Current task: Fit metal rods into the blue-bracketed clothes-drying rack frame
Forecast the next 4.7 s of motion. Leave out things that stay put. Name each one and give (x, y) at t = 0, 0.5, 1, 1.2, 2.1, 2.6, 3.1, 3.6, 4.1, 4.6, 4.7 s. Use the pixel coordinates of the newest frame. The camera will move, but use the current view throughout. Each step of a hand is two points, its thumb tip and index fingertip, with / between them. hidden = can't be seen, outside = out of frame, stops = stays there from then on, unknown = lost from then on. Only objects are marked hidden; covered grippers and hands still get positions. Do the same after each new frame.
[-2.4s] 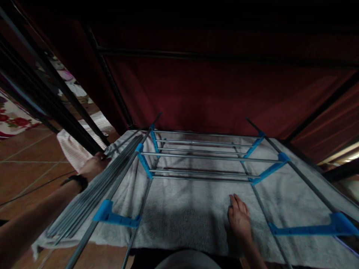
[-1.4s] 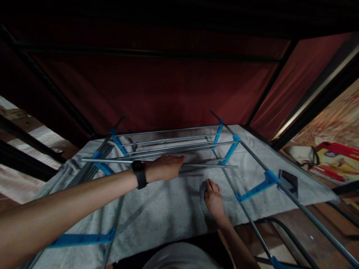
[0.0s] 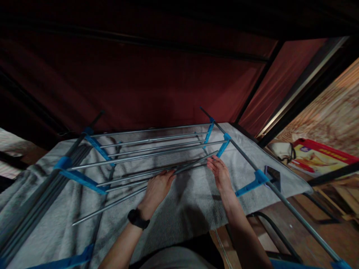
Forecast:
thin silver metal rod: (160, 179) (162, 174) (161, 170) (162, 169) (165, 169) (163, 169) (162, 170) (160, 174) (166, 169) stops
left hand: (173, 176)/(174, 172) (175, 170)/(177, 167) (175, 169)/(177, 164) (174, 168)/(176, 163) (176, 168)/(178, 165) (175, 168)/(178, 166) (173, 170)/(178, 165) (149, 179)/(151, 172) (59, 190)/(77, 185) (59, 177)/(86, 175) (58, 178)/(86, 175)
right hand: (214, 161)/(214, 157) (213, 159)/(214, 156) (215, 160)/(216, 156) (223, 159)/(227, 152) (219, 158)/(224, 149) (219, 159)/(225, 150) (198, 171)/(193, 160) (192, 165)/(188, 159) stops

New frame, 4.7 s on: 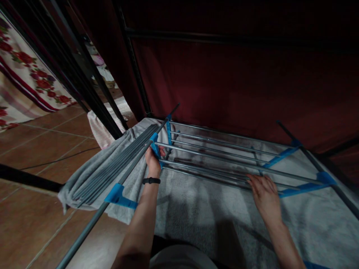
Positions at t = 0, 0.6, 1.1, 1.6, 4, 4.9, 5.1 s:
thin silver metal rod: (214, 171) (216, 172) (215, 176) (212, 192) (209, 198) (209, 197) (207, 195)
left hand: (147, 143)/(159, 148) (148, 144)/(159, 149) (147, 151)/(152, 155) (158, 165)/(156, 163) (161, 172)/(158, 161) (194, 195)/(195, 192) (194, 193)/(196, 190)
right hand: (249, 184)/(245, 175) (248, 184)/(242, 175) (244, 189)/(239, 181) (234, 204)/(230, 198) unknown

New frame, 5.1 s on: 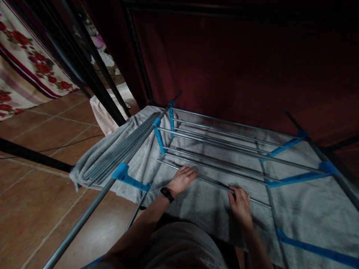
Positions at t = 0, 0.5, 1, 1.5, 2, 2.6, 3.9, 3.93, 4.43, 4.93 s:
thin silver metal rod: (208, 181) (208, 179) (204, 176) (204, 172) (203, 171) (204, 173) (208, 166) (209, 165) (211, 164) (212, 162)
left hand: (196, 178)/(197, 176) (198, 178)/(197, 176) (194, 174)/(193, 171) (195, 171)/(194, 168) (195, 172)/(193, 169) (195, 174)/(193, 170) (199, 168)/(198, 165) (200, 168)/(198, 165) (202, 166)/(201, 163) (204, 164)/(203, 161)
right hand: (229, 194)/(229, 190) (233, 196)/(231, 190) (240, 194)/(237, 188) (245, 189)/(239, 185) (263, 196)/(273, 192) (277, 195)/(276, 193) (285, 178)/(285, 179) (285, 177)/(286, 178) (286, 174)/(286, 174) (287, 173)/(287, 173)

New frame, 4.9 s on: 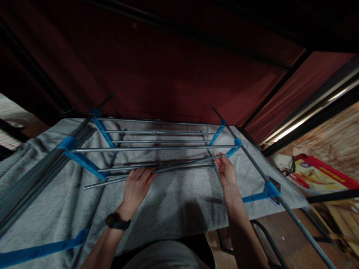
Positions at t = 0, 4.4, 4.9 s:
thin silver metal rod: (165, 169) (165, 164) (167, 160)
left hand: (155, 174)/(155, 171) (62, 154)/(90, 160) unknown
right hand: (222, 156)/(222, 156) (212, 170)/(211, 160) (186, 167)/(183, 167)

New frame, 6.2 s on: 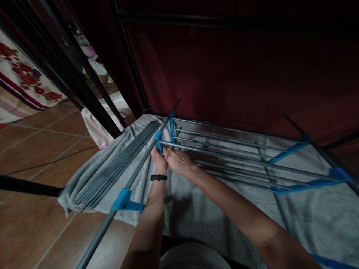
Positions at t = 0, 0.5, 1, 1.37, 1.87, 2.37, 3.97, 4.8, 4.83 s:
thin silver metal rod: (216, 164) (215, 164) (215, 163) (216, 163) (217, 163) (227, 164) (234, 165) stops
right hand: (168, 154)/(163, 151) (163, 156)/(162, 149) (164, 155)/(161, 149) (165, 154)/(162, 151) (166, 156)/(164, 149) (199, 162)/(202, 162) (252, 185)/(247, 174) (313, 177)/(321, 171) (313, 176)/(320, 171)

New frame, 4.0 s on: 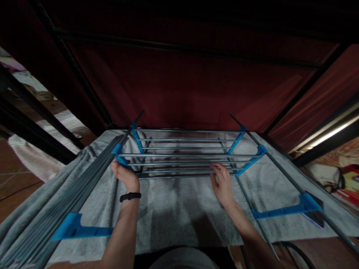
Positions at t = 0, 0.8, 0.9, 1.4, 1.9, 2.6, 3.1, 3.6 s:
right hand: (213, 175)/(209, 167) (251, 156)/(256, 151) (251, 156)/(255, 151) (251, 152)/(254, 150) stops

